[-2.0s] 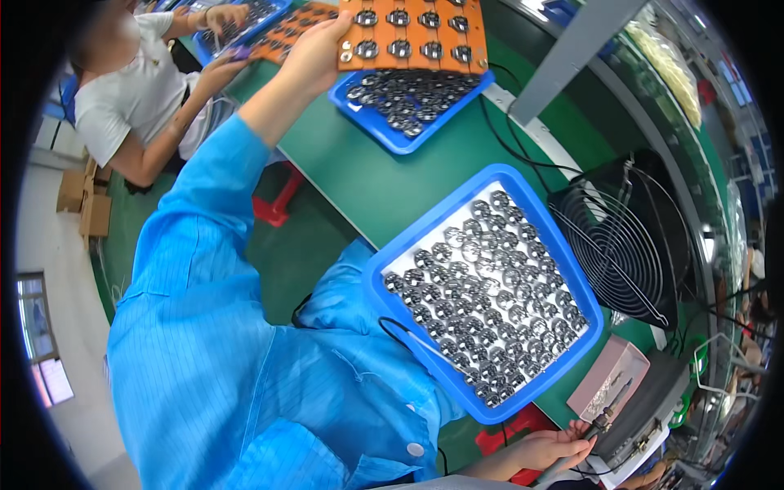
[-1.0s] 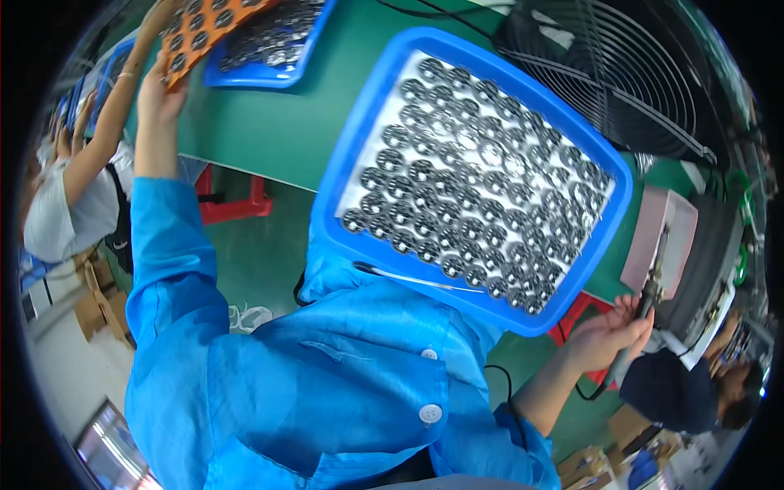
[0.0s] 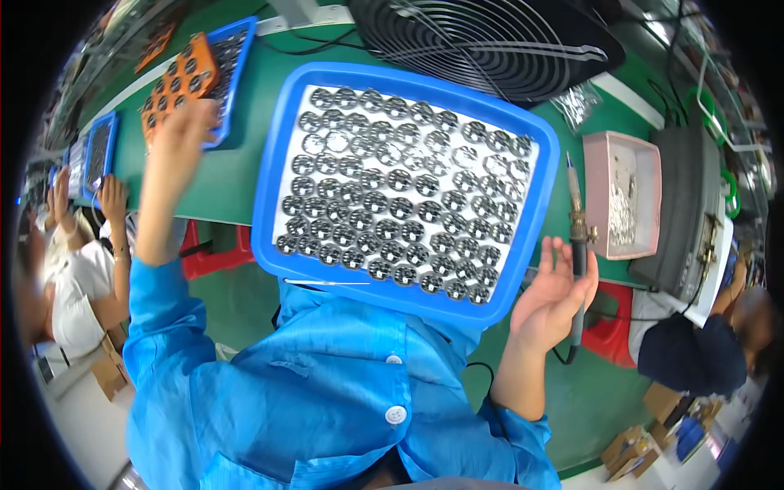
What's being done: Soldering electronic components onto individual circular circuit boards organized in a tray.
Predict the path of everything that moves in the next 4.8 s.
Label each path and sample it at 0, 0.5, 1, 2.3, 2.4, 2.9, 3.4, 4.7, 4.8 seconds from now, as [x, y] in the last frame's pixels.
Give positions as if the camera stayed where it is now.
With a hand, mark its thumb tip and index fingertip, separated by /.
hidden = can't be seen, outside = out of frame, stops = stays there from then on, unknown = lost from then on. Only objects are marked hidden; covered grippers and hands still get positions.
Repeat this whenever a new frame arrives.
soldering iron: [578, 245] [580, 246] [582, 244] [622, 238] [621, 239] [619, 240] [617, 240] [622, 234] [624, 238]
large blue tray of round circuit boards: [407, 194] [404, 192] [406, 195] [409, 209] stops
left hand: [201, 111]/[210, 111] [278, 154]/[276, 161] [342, 51]/[344, 45] [398, 269]/[419, 256] [400, 275]/[425, 258] [400, 277]/[424, 259] [399, 282]/[420, 269] [392, 258]/[400, 252] [384, 250]/[393, 242]
right hand: [589, 285]/[586, 248] [591, 299]/[587, 254] [597, 299]/[591, 250] [624, 281]/[623, 236] [623, 279]/[622, 233] [621, 277]/[621, 234] [621, 276]/[613, 229] [625, 280]/[623, 232] [627, 281]/[623, 233]

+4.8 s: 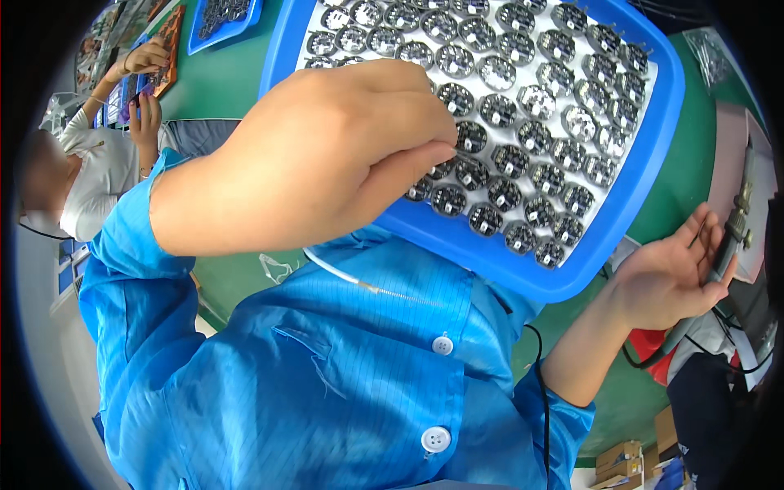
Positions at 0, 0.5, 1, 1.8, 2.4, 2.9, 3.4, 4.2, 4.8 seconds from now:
soldering iron: [733, 239] [726, 235] [721, 237] [717, 241] [719, 244] [724, 237] [725, 241] [729, 235] [731, 236]
left hand: [424, 154]/[438, 143] [456, 96]/[477, 75] [485, 46]/[510, 26] [583, 37]/[571, 24] [548, 118]/[581, 105] [540, 156]/[577, 146] [559, 177]/[602, 160] [514, 148]/[565, 126] [504, 172]/[556, 154]
right hand: [722, 299]/[732, 232] [713, 294]/[727, 247] [706, 303]/[723, 254] [698, 305]/[719, 265] [705, 296]/[725, 257] [711, 284]/[727, 244] [714, 285]/[730, 246] [719, 278]/[731, 235] [722, 278]/[724, 225]

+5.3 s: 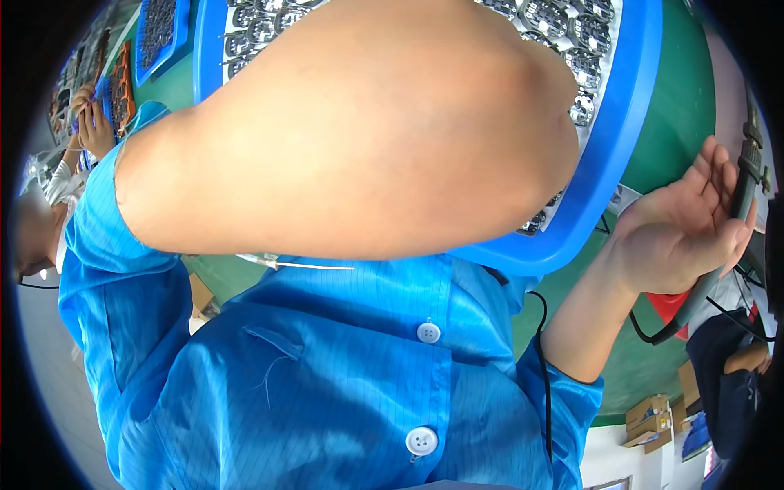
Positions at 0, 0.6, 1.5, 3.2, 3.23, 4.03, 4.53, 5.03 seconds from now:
soldering iron: [747, 184] [746, 185] [745, 183] [744, 170] [743, 171] [718, 239] [564, 289] [546, 272]
solder wire feed tube with white tip: [257, 258] [257, 258] [257, 258] [257, 258] [257, 258] [229, 66] hidden hidden
left hand: [455, 150]/[523, 117] [454, 159]/[528, 125] [476, 112]/[515, 92] [267, 234]/[304, 80] [255, 258]/[287, 111] [242, 73]/[271, 45] [355, 147]/[373, 130] [373, 138]/[388, 119]
right hand: [743, 242]/[739, 169] [740, 241]/[741, 166] [739, 234]/[733, 161] [739, 212]/[738, 170] [738, 210]/[736, 169] [718, 369]/[733, 266] [556, 337]/[593, 315] [535, 306]/[566, 295]

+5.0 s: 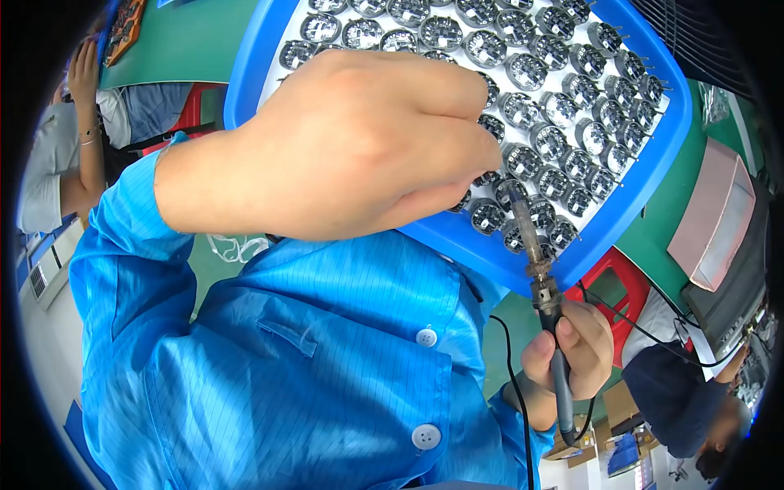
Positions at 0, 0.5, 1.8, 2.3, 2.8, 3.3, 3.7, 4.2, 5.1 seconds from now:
soldering iron: [546, 301] [545, 305] [566, 273] [564, 275] [563, 272] [597, 283] [585, 264] [582, 270] [606, 227]
left hand: [445, 161]/[479, 156] [444, 169]/[479, 169] [457, 131]/[506, 128] [448, 131]/[502, 124] [434, 139]/[495, 128] [463, 102]/[515, 106] [480, 122]/[534, 116] [467, 131]/[528, 116] [457, 88]/[518, 72]
right hand: [533, 327]/[561, 321] [535, 335]/[560, 321] [561, 312]/[580, 293] [560, 316]/[581, 294] [556, 314]/[578, 289] [585, 340]/[617, 309] [580, 304]/[593, 288] [580, 306]/[597, 290] [597, 272]/[625, 252]

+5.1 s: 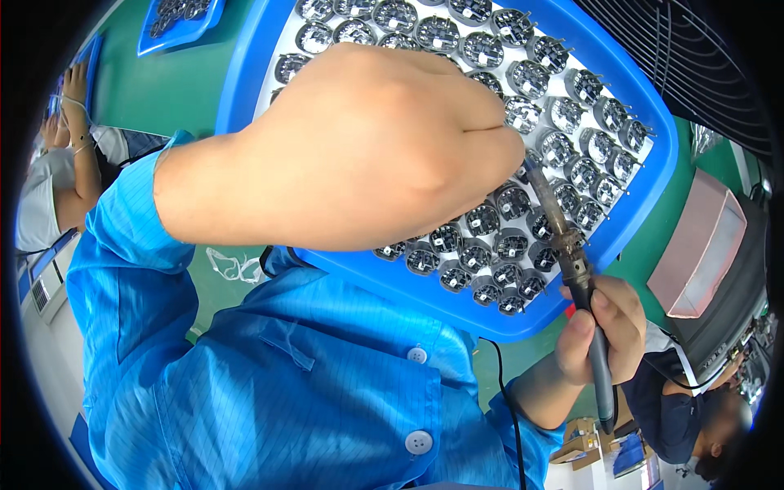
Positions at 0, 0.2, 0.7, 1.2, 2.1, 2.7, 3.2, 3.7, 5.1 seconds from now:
soldering iron: [577, 276] [572, 280] [568, 295] [588, 281] [577, 286] [620, 261] [607, 239] [606, 245] [638, 221]
solder wire feed tube with white tip: hidden hidden hidden [303, 255] [302, 255] [304, 242] [300, 242] [301, 240] [311, 218]
left hand: [445, 158]/[501, 149] [432, 171]/[485, 158] [428, 172]/[477, 157] [464, 151]/[521, 140] [464, 161]/[515, 139] [477, 112]/[530, 99] [456, 121]/[501, 103] [460, 114]/[502, 102] [500, 63]/[544, 60]
right hand: [564, 317]/[594, 296] [560, 324]/[587, 305] [557, 333]/[581, 313] [578, 326]/[600, 305] [568, 328]/[589, 303] [619, 318]/[642, 288] [607, 284]/[629, 264] [613, 289]/[632, 267] [657, 266]/[666, 236]

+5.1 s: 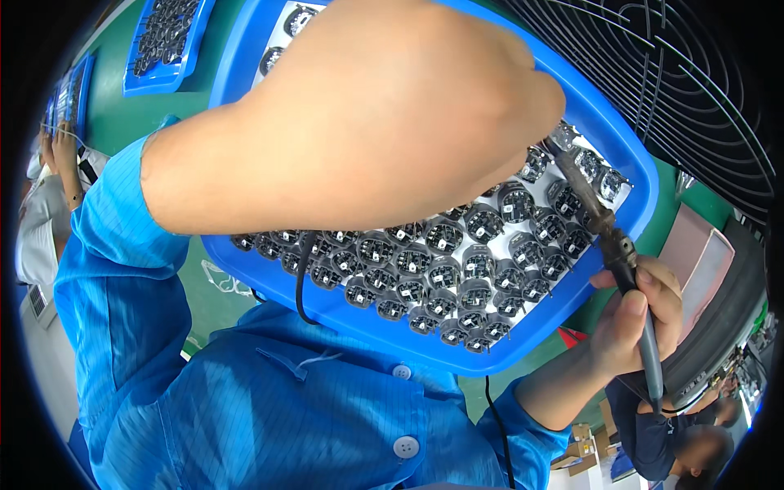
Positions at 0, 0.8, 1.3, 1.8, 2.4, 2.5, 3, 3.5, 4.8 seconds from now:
soldering iron: [620, 260] [643, 326] [679, 352] [620, 285] [625, 263] [625, 272] [627, 266] [629, 264] [645, 270]
solder wire feed tube with white tip: [304, 257] [285, 262] [285, 247] [316, 241] [326, 241] [321, 246] [321, 251] [312, 260] [322, 250]
left hand: [497, 106]/[542, 108] [481, 93]/[527, 88] [525, 100]/[557, 91] [533, 131]/[553, 126] [526, 145]/[553, 130] [525, 147]/[557, 131] [523, 158]/[560, 140] [516, 174]/[559, 156] [544, 136]/[574, 136]
right hand: [634, 305]/[647, 275] [641, 376]/[662, 340] [672, 397]/[676, 365] [617, 299]/[636, 294] [624, 291]/[640, 281] [625, 296]/[641, 285] [629, 296]/[645, 282] [629, 292]/[645, 278] [657, 292]/[664, 284]

